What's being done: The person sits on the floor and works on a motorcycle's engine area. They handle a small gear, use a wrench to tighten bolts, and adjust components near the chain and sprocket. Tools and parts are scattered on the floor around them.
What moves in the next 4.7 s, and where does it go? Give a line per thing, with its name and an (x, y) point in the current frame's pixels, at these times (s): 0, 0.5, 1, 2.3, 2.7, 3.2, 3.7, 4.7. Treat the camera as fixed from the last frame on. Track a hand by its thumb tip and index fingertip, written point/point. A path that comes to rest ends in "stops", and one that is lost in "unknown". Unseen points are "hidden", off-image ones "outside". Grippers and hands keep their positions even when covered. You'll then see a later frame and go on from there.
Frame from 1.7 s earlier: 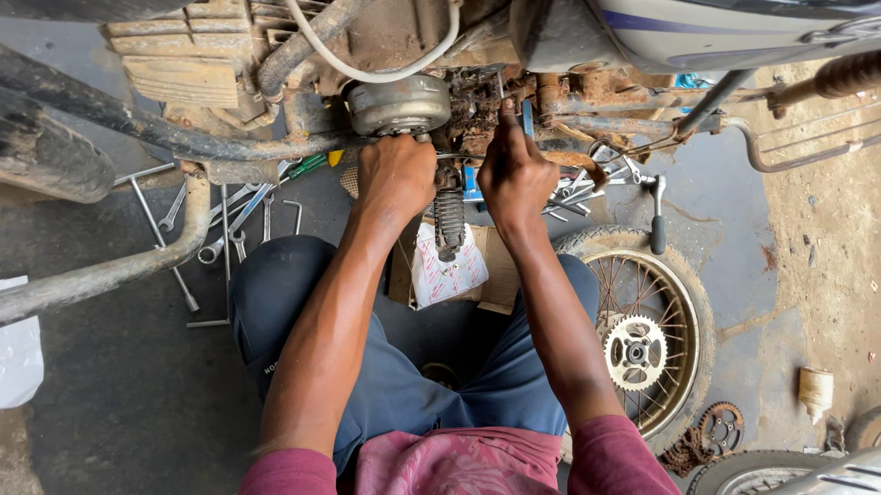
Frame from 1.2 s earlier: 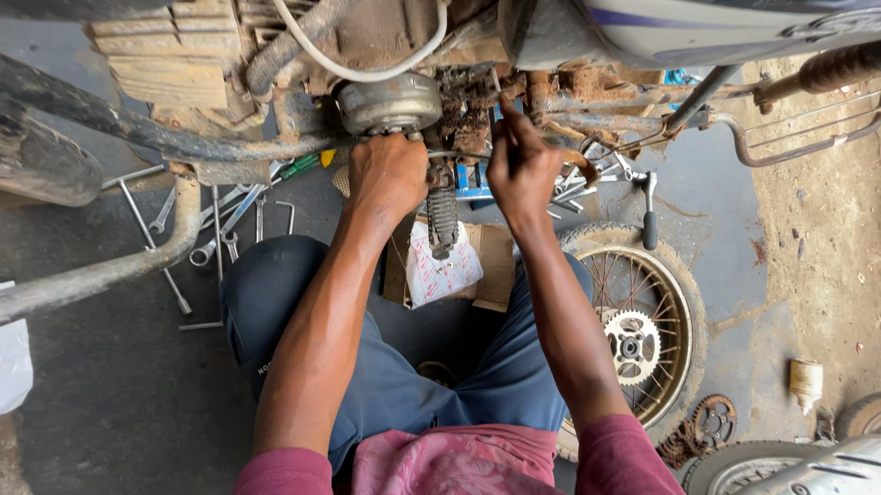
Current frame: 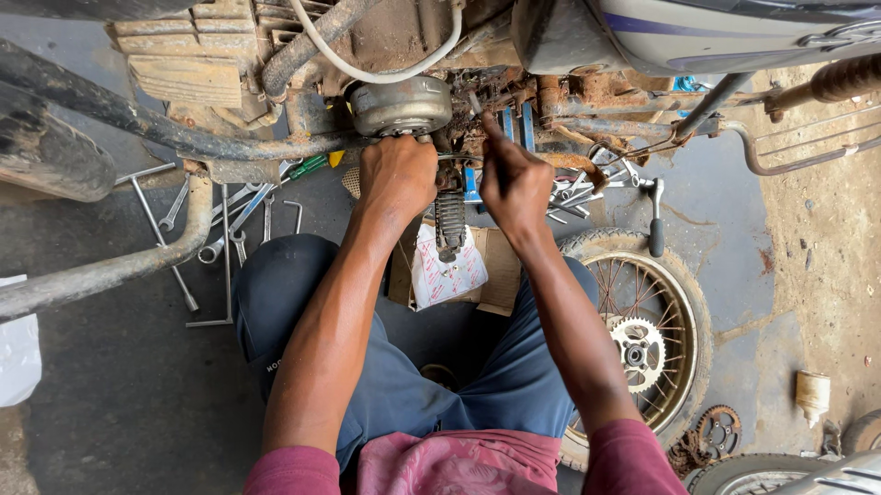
thin metal screwdriver: (480, 113) (471, 117) (496, 106) (490, 106) (486, 110) (497, 102) (488, 107) (474, 110)
right hand: (494, 135)/(491, 108) (488, 144)/(482, 114) (502, 128)/(495, 106) (509, 139)/(497, 112) (508, 132)/(496, 115) (514, 122)/(500, 108) (511, 126)/(498, 112) (498, 140)/(483, 114)

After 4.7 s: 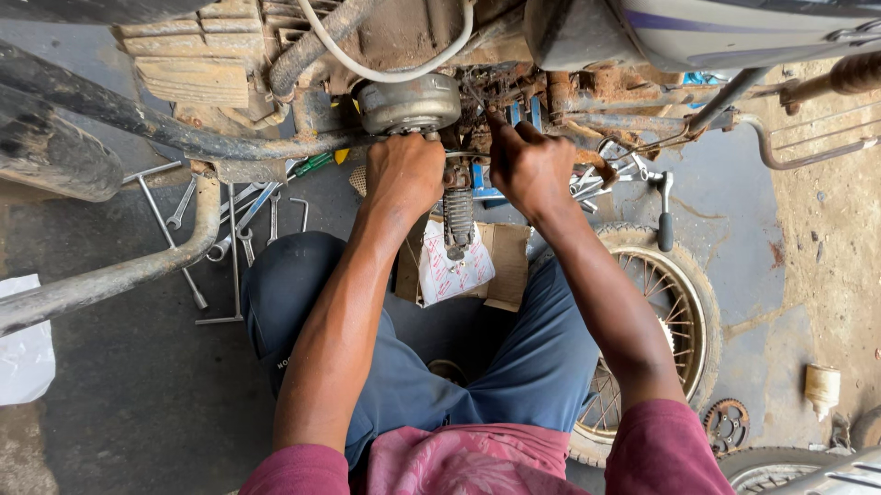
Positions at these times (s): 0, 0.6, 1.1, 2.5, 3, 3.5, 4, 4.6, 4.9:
thin metal screwdriver: (483, 106) (486, 103) (487, 118) (476, 116) (472, 117) (467, 124) (494, 160) (459, 155) (462, 156)
right hand: (507, 136)/(492, 109) (491, 139)/(484, 103) (490, 147)/(491, 116) (474, 140)/(475, 114) (477, 139)/(479, 115) (470, 144)/(468, 124) (465, 156)/(465, 141) (468, 160)/(471, 139) (479, 162)/(481, 137)

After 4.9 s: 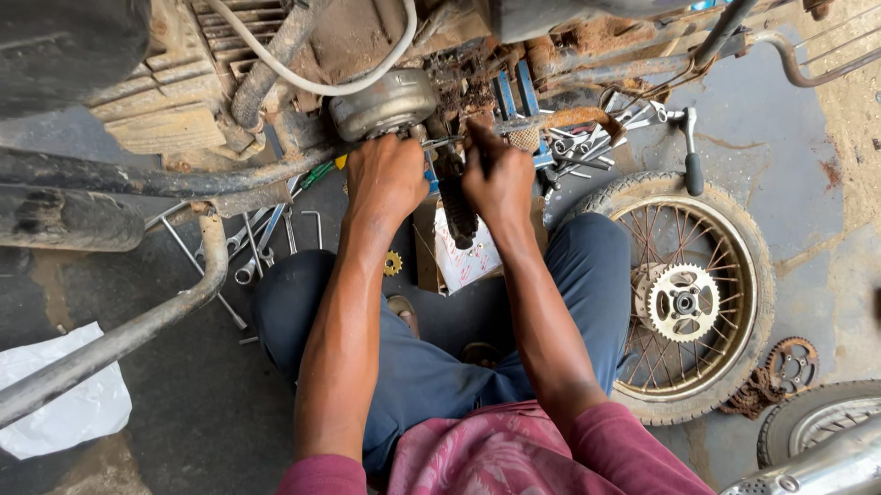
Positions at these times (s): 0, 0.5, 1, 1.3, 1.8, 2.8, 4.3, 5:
thin metal screwdriver: (452, 139) (445, 141) (452, 138) (485, 104) (469, 102) (503, 102) (495, 126) (486, 125)
left hand: (415, 180)/(411, 165) (409, 175)/(407, 166) (415, 176)/(407, 168) (421, 171)/(410, 167) (416, 176)/(413, 166) (419, 178)/(416, 169) (392, 203)/(383, 171) (394, 209)/(383, 171)
right hand: (470, 142)/(467, 115) (458, 147)/(454, 121) (467, 147)/(466, 118) (488, 120)/(488, 101) (473, 125)/(472, 101) (501, 119)/(499, 103) (500, 146)/(498, 133) (493, 149)/(494, 135)

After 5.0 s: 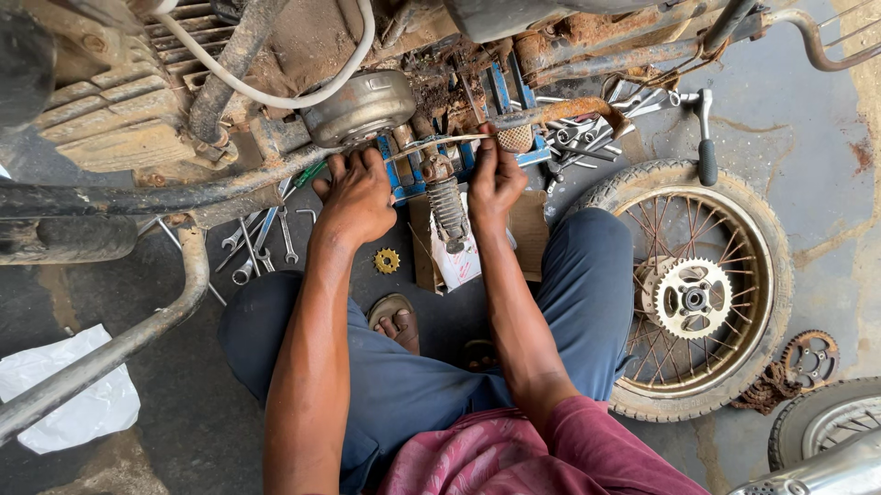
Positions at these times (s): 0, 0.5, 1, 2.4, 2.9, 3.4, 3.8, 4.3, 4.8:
thin metal screwdriver: (479, 118) (482, 120) (487, 120) (503, 169) (557, 178) (494, 102) (489, 91) (494, 107) (492, 94)
right hand: (487, 144)/(488, 128) (487, 146)/(490, 128) (492, 143)/(494, 127) (515, 178)/(515, 165) (566, 200)/(565, 179) (495, 123)/(495, 102) (496, 123)/(493, 103) (501, 124)/(497, 106) (505, 119)/(499, 103)

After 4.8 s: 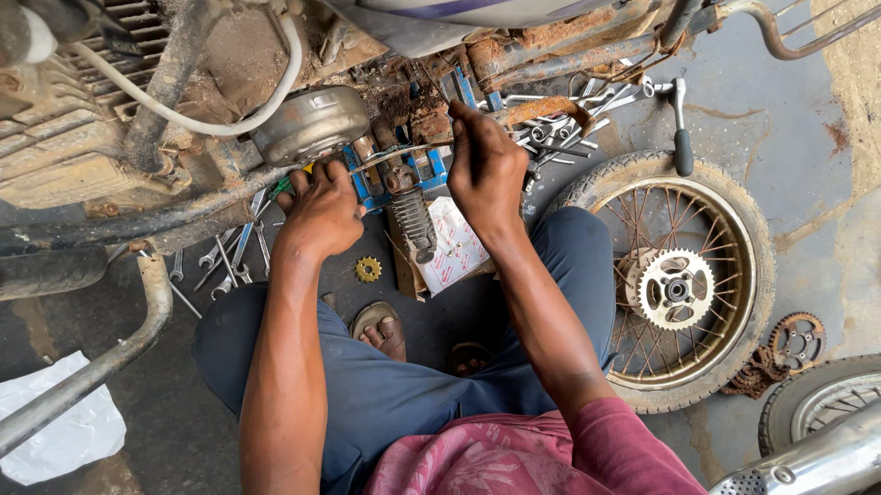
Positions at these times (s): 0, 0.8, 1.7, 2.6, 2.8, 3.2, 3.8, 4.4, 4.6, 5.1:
thin metal screwdriver: (449, 100) (448, 94) (436, 93) (434, 105) (429, 102) (425, 111) (424, 114) (415, 112) (425, 131) (424, 98)
right hand: (464, 125)/(457, 109) (461, 116)/(451, 98) (461, 116)/(447, 94) (447, 118)/(438, 99) (431, 127)/(431, 106) (427, 130)/(427, 113) (428, 139)/(425, 126) (435, 143)/(429, 122) (435, 139)/(428, 115) (431, 140)/(433, 107)

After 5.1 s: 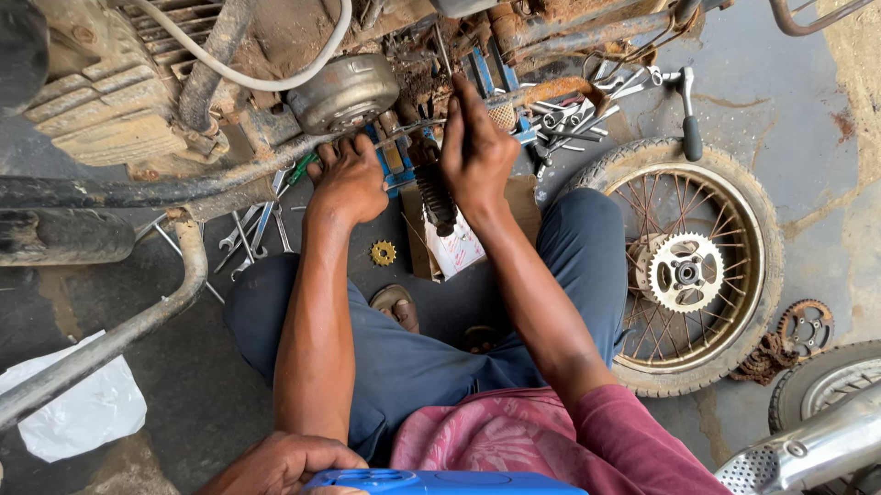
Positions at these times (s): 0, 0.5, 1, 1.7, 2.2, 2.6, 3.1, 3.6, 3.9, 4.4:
thin metal screwdriver: (449, 69) (440, 72) (443, 69) (432, 75) (426, 74) (442, 61) (439, 60) (461, 58) (449, 92) (485, 69)
right hand: (454, 110)/(458, 77) (455, 109)/(452, 81) (460, 94)/(451, 70) (447, 109)/(442, 72) (450, 104)/(445, 73) (459, 98)/(452, 64) (456, 108)/(447, 71) (466, 99)/(462, 62) (463, 120)/(464, 82) (475, 107)/(478, 78)

